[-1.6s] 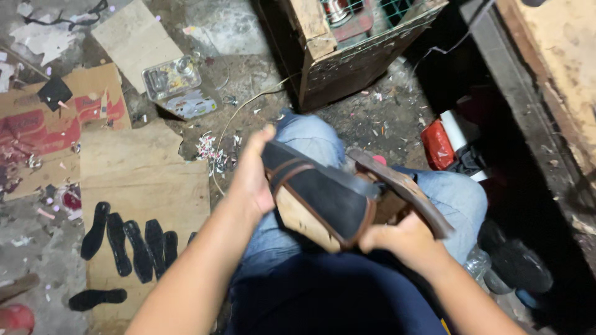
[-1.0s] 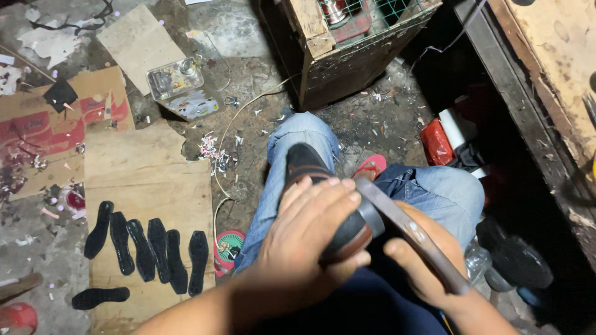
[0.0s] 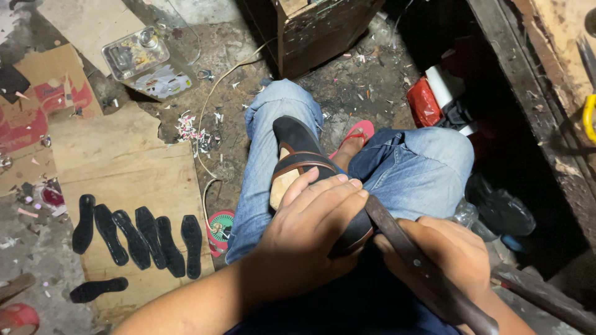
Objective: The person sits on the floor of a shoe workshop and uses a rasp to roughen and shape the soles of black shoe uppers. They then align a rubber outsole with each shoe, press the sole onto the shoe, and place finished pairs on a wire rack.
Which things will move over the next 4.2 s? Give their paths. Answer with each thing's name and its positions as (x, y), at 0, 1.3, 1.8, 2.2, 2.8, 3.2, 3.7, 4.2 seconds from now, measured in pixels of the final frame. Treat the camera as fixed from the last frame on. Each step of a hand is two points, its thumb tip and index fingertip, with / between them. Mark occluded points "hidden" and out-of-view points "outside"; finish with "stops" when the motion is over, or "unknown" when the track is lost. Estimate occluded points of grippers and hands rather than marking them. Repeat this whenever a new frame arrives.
black shoe with brown-trimmed strap on a wooden last: (315, 181) (314, 180) (319, 183) (316, 179) (317, 180) (311, 173) (311, 163) (334, 201)
cobbler's hammer with long curved metal head: (426, 268) (429, 276) (442, 232) (396, 202) (445, 280) (436, 177) (434, 228) (464, 217)
left hand: (359, 249)/(364, 197) (360, 246)/(361, 197) (360, 244)/(357, 200) (358, 244)/(355, 194) (360, 251)/(347, 200) (342, 221)/(336, 167) (327, 196)/(325, 120) (341, 228)/(361, 165)
right hand: (383, 253)/(393, 236) (392, 264)/(407, 248) (394, 238)/(402, 213) (367, 205)/(379, 201) (400, 276)/(415, 272) (402, 182)/(402, 180) (402, 226)/(415, 214) (404, 216)/(420, 222)

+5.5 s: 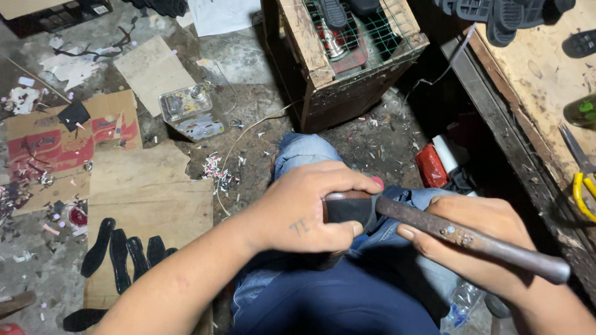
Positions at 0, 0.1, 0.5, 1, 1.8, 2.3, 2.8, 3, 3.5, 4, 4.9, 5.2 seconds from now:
black shoe with brown-trimmed strap on a wooden last: (350, 214) (354, 224) (369, 264) (355, 233) (368, 271) (320, 198) (325, 211) (324, 209) (345, 193) (377, 194) (405, 226) (386, 225)
cobbler's hammer with long curved metal head: (461, 236) (468, 247) (473, 299) (464, 302) (486, 292) (450, 237) (426, 270) (425, 271) hidden hidden hidden hidden
left hand: (350, 231)/(375, 191) (355, 244)/(378, 202) (374, 284)/(398, 240) (365, 261)/(371, 209) (373, 301)/(390, 248) (301, 153)/(307, 123) (294, 140)/(306, 127) (291, 141)/(302, 127) (270, 135)/(286, 124) (324, 210)/(315, 143) (378, 267)/(363, 198) (389, 232)/(386, 168)
right hand: (412, 239)/(430, 240) (409, 250)/(441, 249) (419, 287)/(443, 276) (404, 271)/(435, 277) (433, 297)/(477, 290) (418, 233)/(431, 233) (416, 281)/(435, 278) (421, 283)/(440, 280) (420, 245)/(394, 226) (436, 251)/(458, 222) (445, 198)/(417, 176) (411, 211)/(399, 183)

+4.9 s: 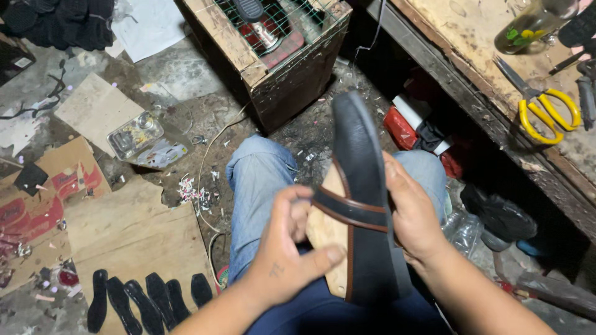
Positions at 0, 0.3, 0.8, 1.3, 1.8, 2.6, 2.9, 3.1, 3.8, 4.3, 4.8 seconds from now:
black shoe with brown-trimmed strap on a wooden last: (361, 203) (338, 208) (325, 204) (325, 202) (348, 216) (308, 189) (305, 196) (308, 195) (315, 194) (326, 201) (321, 182)
left hand: (341, 251)/(315, 186) (335, 217)/(325, 152) (332, 223)/(303, 150) (310, 217)/(283, 148) (324, 222)/(291, 161) (328, 224)/(308, 144) (319, 226)/(301, 160) (320, 224)/(303, 160) (326, 221)/(306, 164) (334, 226)/(311, 167) (336, 219)/(304, 150)
right hand: (391, 164)/(364, 150) (360, 188)/(345, 162) (362, 217)/(345, 191) (387, 258)/(370, 197) (411, 232)/(381, 202) (352, 216)/(342, 182) (334, 200)/(323, 171) (329, 201)/(321, 168) (335, 198)/(323, 173) (346, 208)/(331, 183) (314, 203)/(317, 163)

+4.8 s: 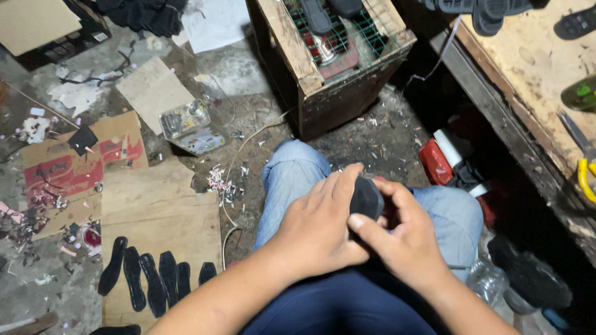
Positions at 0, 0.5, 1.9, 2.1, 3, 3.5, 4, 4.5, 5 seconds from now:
black shoe with brown-trimmed strap on a wooden last: (366, 201) (330, 191) (261, 70) (260, 69) (256, 65) stops
left hand: (375, 240)/(356, 167) (311, 226)/(316, 175) (299, 50)/(286, 29) (298, 50)/(283, 31) (303, 47)/(285, 25) stops
right hand: (355, 220)/(363, 181) (388, 166)/(387, 137) (473, 222)/(440, 218) (475, 224)/(439, 223) (433, 230)/(433, 216) (441, 233)/(441, 215) (444, 229)/(436, 215) (436, 243)/(437, 228) (439, 246)/(436, 229)

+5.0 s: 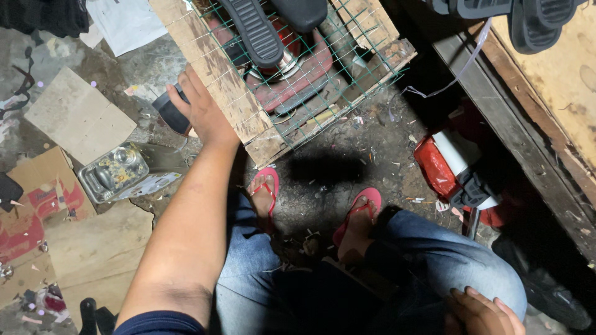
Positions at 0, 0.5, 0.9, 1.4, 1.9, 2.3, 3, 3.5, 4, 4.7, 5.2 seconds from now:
black shoe with brown-trimmed strap on a wooden last: (172, 110) (170, 111) (161, 124) outside outside outside outside outside outside outside outside
cobbler's hammer with long curved metal head: hidden hidden hidden (438, 323) outside outside outside outside outside outside outside
left hand: (238, 73)/(203, 40) (237, 70)/(199, 38) (191, 139)/(152, 110) outside/(178, 297) outside outside outside outside (292, 276)/(308, 316) outside outside
right hand: (450, 302)/(445, 281) (449, 306)/(452, 287) (432, 298)/(438, 279) (428, 328)/(428, 309) outside outside outside outside outside/(414, 325) outside outside

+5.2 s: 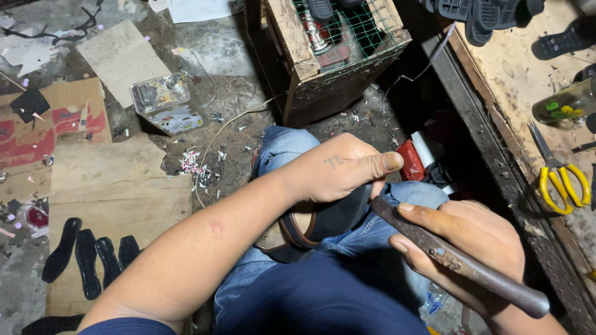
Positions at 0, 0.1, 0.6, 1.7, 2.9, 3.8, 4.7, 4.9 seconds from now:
black shoe with brown-trimmed strap on a wooden last: (317, 223) (318, 223) (320, 228) (311, 221) (320, 237) (279, 223) (282, 216) (297, 204)
cobbler's hammer with long curved metal head: (452, 259) (445, 253) (425, 267) (410, 250) (445, 255) (377, 219) (378, 193) (410, 208)
left hand: (398, 159)/(372, 197) (399, 159)/(374, 195) (408, 171)/(378, 201) (393, 153)/(366, 188) (404, 179)/(382, 206) (349, 148)/(333, 194) (351, 145)/(335, 189) (367, 127)/(342, 183)
right hand: (397, 241)/(409, 211) (393, 236)/(404, 208) (384, 237)/(387, 205) (374, 219)/(377, 192) (395, 240)/(392, 209) (343, 213)/(348, 208) (343, 202)/(347, 197) (361, 209)/(369, 203)

